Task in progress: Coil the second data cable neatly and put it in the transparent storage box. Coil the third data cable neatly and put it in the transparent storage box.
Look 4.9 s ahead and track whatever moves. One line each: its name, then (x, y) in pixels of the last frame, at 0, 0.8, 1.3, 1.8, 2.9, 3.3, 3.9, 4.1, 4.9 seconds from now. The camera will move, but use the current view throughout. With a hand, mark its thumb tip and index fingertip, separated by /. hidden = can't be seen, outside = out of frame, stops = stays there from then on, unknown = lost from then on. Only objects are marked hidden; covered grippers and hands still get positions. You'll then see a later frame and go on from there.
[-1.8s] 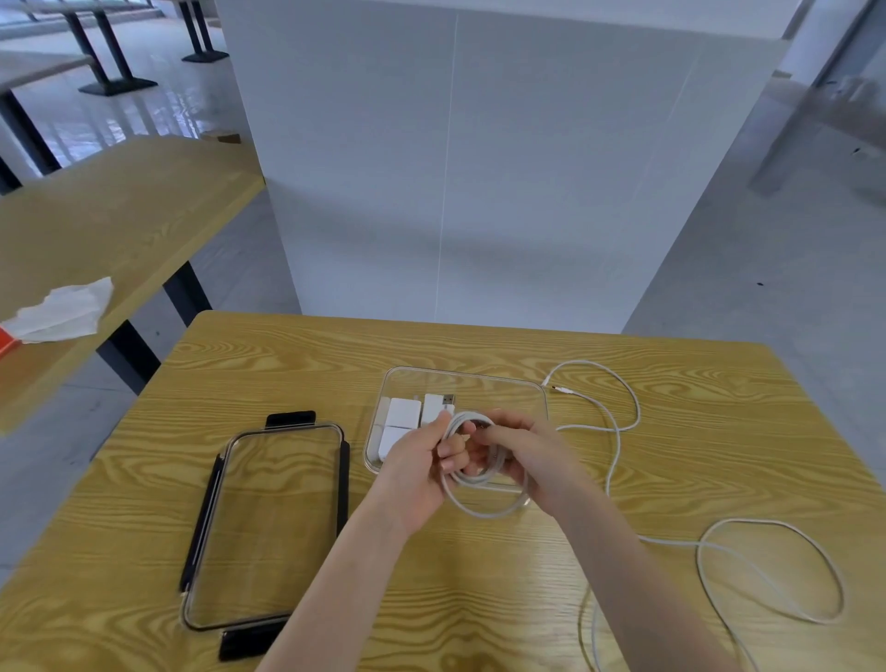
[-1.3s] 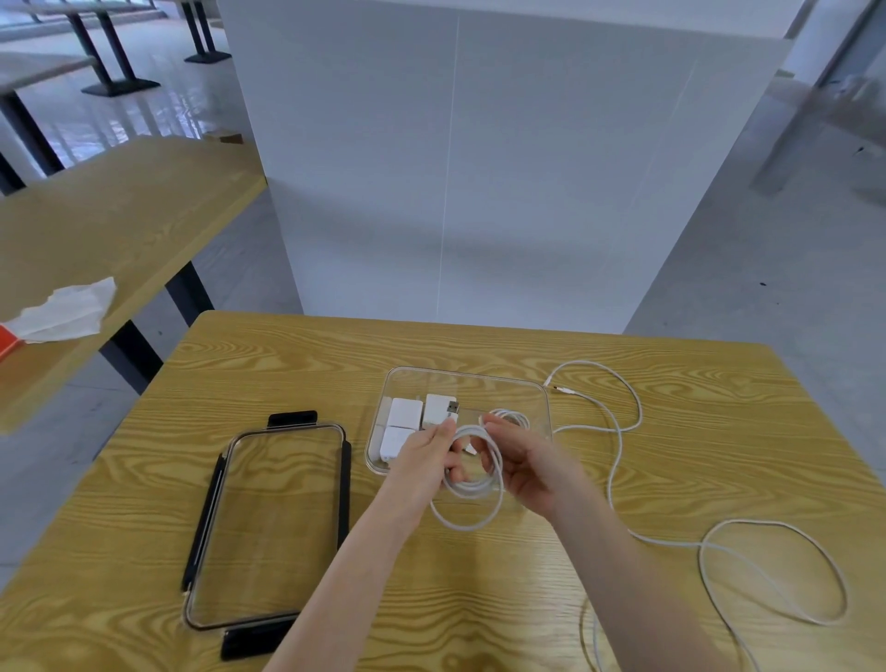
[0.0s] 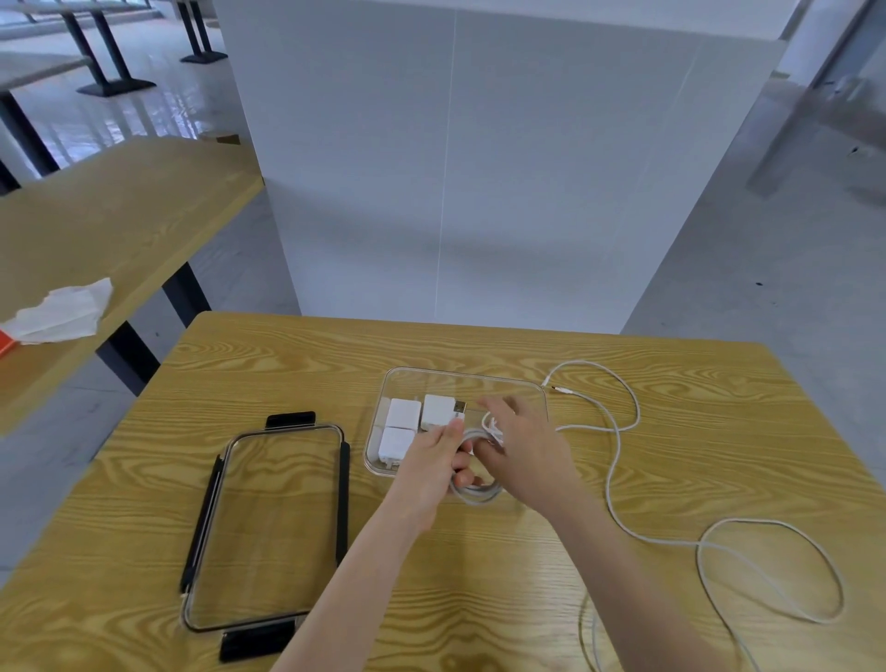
short white data cable: (476, 468) (487, 491) (469, 457) (453, 462) (456, 472) stops
long white data cable: (651, 539) (651, 539) (651, 539) (651, 539) (651, 539) (651, 539) (599, 487) (602, 484) (572, 456)
left hand: (462, 416)/(473, 450) (476, 439)/(481, 470) (459, 410)/(472, 438) (439, 436)/(436, 450) (517, 417)/(511, 404) (621, 441)/(615, 434) (608, 409)/(595, 410) (600, 406)/(600, 412) (567, 332)/(602, 353)
right hand: (476, 435)/(472, 400) (486, 424)/(484, 401) (469, 420)/(451, 420) (458, 446)/(448, 441) (555, 426)/(546, 416) (675, 463)/(668, 459) (612, 423)/(613, 428) (617, 424)/(611, 422) (564, 443)/(604, 485)

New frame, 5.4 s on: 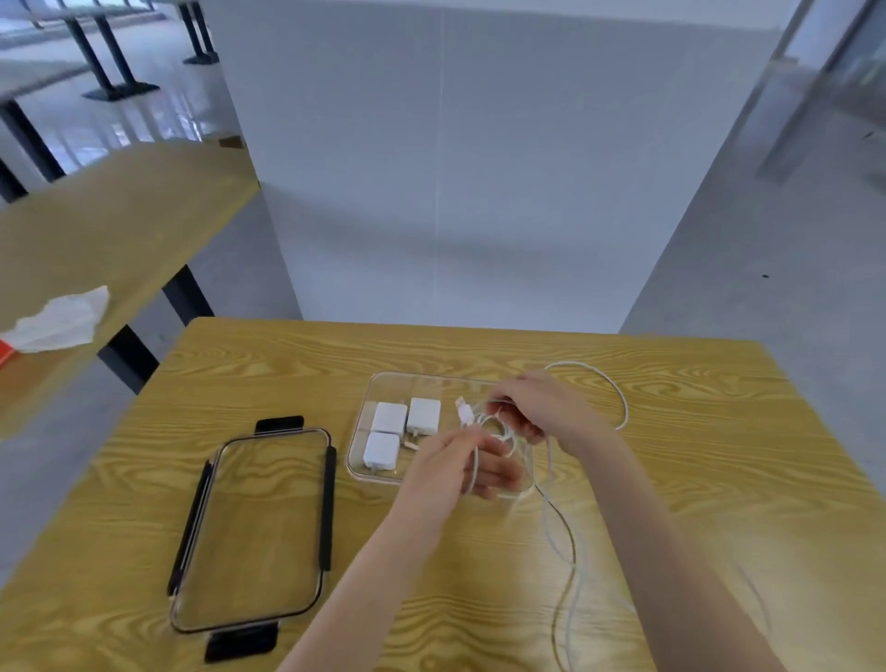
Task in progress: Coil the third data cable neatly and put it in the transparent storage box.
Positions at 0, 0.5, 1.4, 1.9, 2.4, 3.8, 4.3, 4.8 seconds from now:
long white data cable: (533, 471) (432, 423) (425, 453) (421, 432) (413, 425) (413, 391) (432, 434) (428, 422)
left hand: (482, 427)/(513, 455) (428, 395)/(462, 407) (443, 413)/(463, 447) (421, 402)/(451, 415) (407, 377)/(440, 386) (390, 349)/(430, 352) (436, 399)/(468, 428) (423, 391)/(455, 409)
right hand: (494, 395)/(493, 416) (429, 438)/(427, 468) (450, 445)/(482, 439) (440, 403)/(436, 441) (419, 477)/(445, 530) (424, 481)/(420, 518) (451, 399)/(473, 430) (458, 414)/(427, 422)

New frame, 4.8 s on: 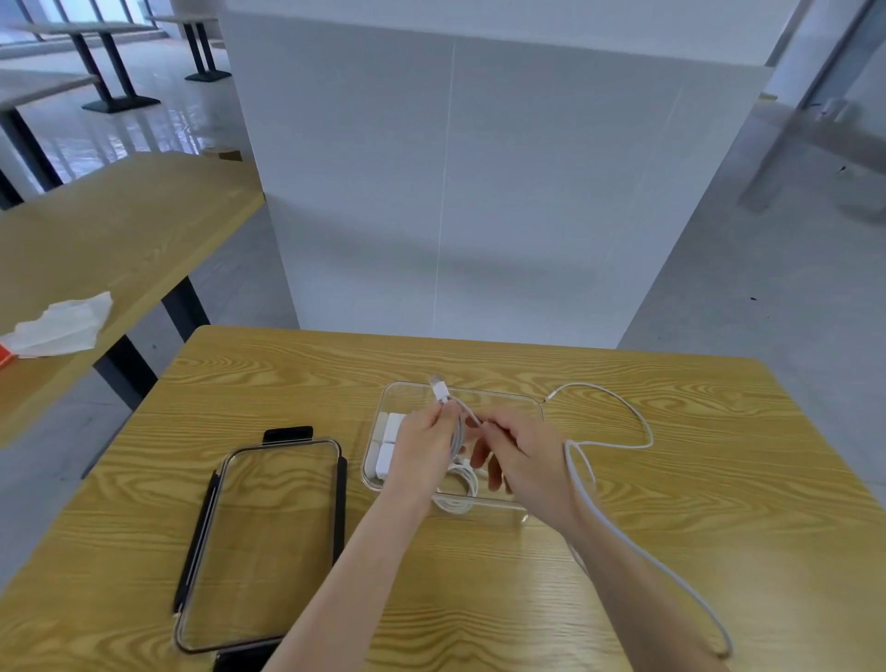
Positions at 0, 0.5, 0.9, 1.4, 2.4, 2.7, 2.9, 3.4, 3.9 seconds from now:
long white data cable: (457, 430) (422, 415) (400, 407) (460, 418) (481, 458) (464, 434) (448, 427) (459, 436) (474, 452)
left hand: (452, 398)/(484, 417) (401, 367)/(436, 367) (378, 361)/(413, 358) (451, 374)/(490, 387) (488, 427)/(513, 459) (460, 411)/(483, 446) (442, 396)/(476, 412) (467, 392)/(506, 417) (479, 423)/(500, 455)
right hand: (488, 421)/(458, 429) (569, 389)/(509, 399) (635, 495)/(624, 491) (504, 404)/(472, 419) (491, 419)/(514, 430) (486, 417)/(467, 440) (457, 447)/(439, 461) (456, 476)/(500, 522) (488, 425)/(492, 452)

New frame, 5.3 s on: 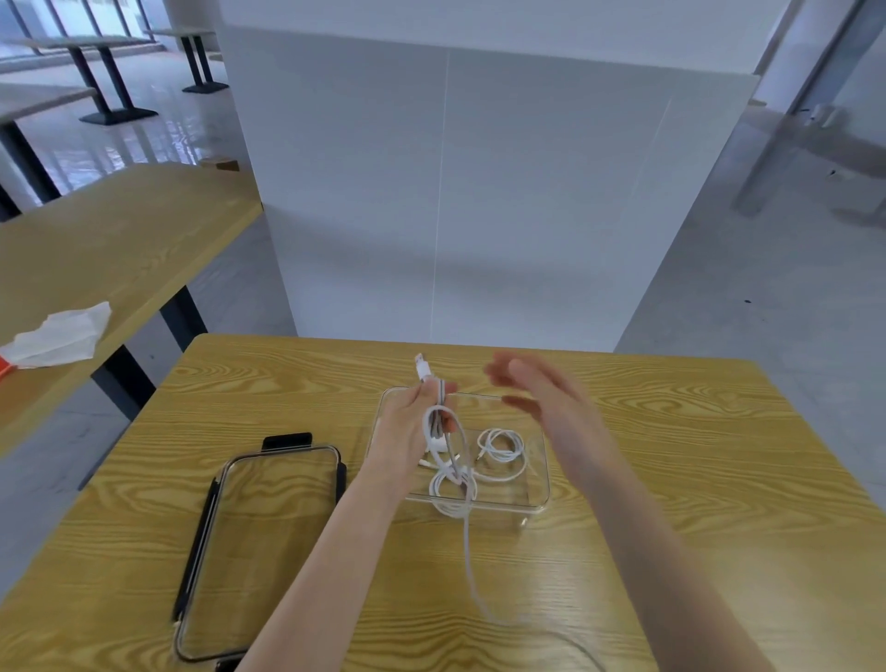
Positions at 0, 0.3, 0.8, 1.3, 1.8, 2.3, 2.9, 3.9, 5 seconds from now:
long white data cable: (439, 423) (438, 420) (416, 398) (472, 444) (443, 422) (447, 419) (475, 458) (461, 422) (443, 415)
left hand: (435, 377)/(460, 395) (441, 376)/(466, 389) (412, 356)/(448, 365) (472, 410)/(500, 434) (438, 393)/(472, 406) (428, 384)/(468, 387) (476, 426)/(500, 456) (451, 385)/(493, 408) (427, 386)/(460, 385)
right hand: (513, 364)/(487, 361) (468, 393)/(454, 433) (483, 529)/(511, 544) (520, 372)/(521, 387) (459, 436)/(456, 472) (447, 463)/(463, 518) (484, 417)/(480, 435) (464, 467)/(485, 505) (434, 495)/(446, 533)

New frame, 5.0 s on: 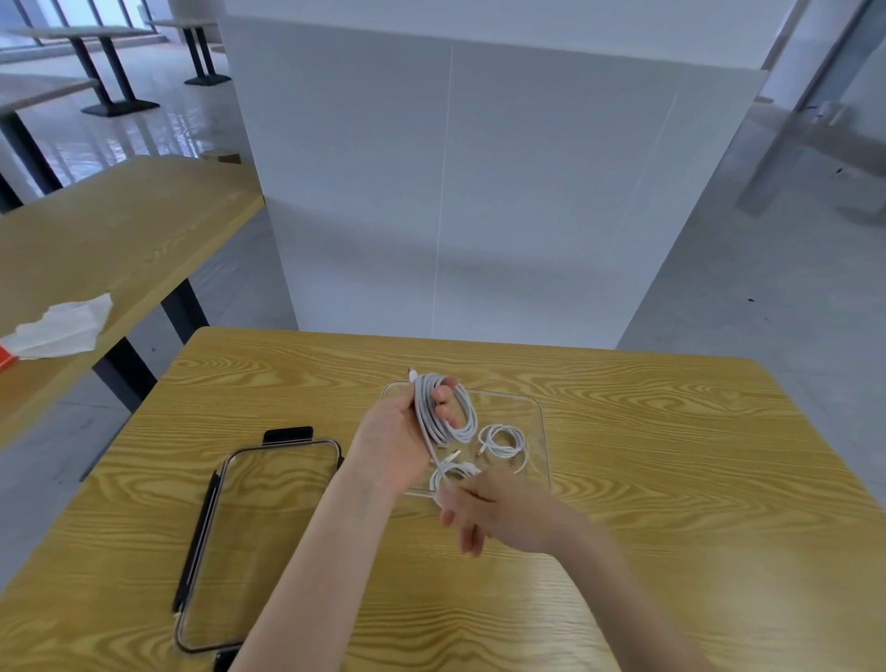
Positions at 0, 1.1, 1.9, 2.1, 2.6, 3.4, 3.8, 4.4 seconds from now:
long white data cable: (444, 410) (444, 453) (422, 435) (421, 434) (426, 438) (464, 455) (466, 443) (454, 437)
left hand: (429, 381)/(462, 380) (430, 425)/(455, 442) (397, 418)/(421, 421) (393, 418)/(417, 419) (394, 416)/(423, 423) (438, 427)/(465, 439) (440, 411)/(460, 424) (424, 411)/(442, 419)
right hand: (435, 490)/(446, 528) (487, 412)/(464, 408) (468, 455)/(482, 469) (474, 442)/(486, 463) (459, 440)/(473, 460) (459, 436)/(449, 443) (473, 403)/(447, 420) (558, 367)/(565, 361)

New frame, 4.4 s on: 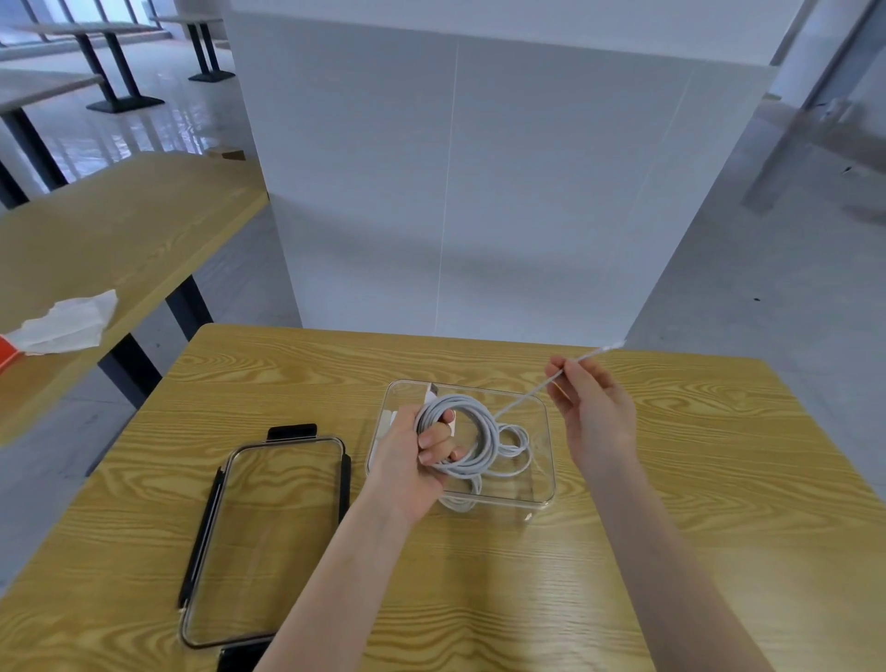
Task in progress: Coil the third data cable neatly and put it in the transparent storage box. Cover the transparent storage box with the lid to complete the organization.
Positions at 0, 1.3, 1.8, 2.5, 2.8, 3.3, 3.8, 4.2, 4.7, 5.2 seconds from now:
long white data cable: (460, 436) (461, 435) (477, 463) (487, 468) (496, 466) (512, 463) (506, 487) stops
left hand: (430, 410)/(448, 418) (434, 404)/(448, 430) (457, 424)/(477, 448) (463, 429)/(475, 449) (491, 417)/(504, 448) (507, 425)/(513, 446) (490, 464)/(486, 477) (479, 455)/(476, 451) (349, 417)/(353, 406) (202, 551)/(177, 551)
right hand: (565, 366)/(572, 360) (477, 419)/(498, 393) (471, 467)/(455, 457) (521, 392)/(536, 385) (511, 403)/(505, 396) (504, 435)/(499, 438) (496, 458)/(481, 461) (503, 445)/(500, 437) (389, 446)/(382, 460) (326, 543)/(346, 545)

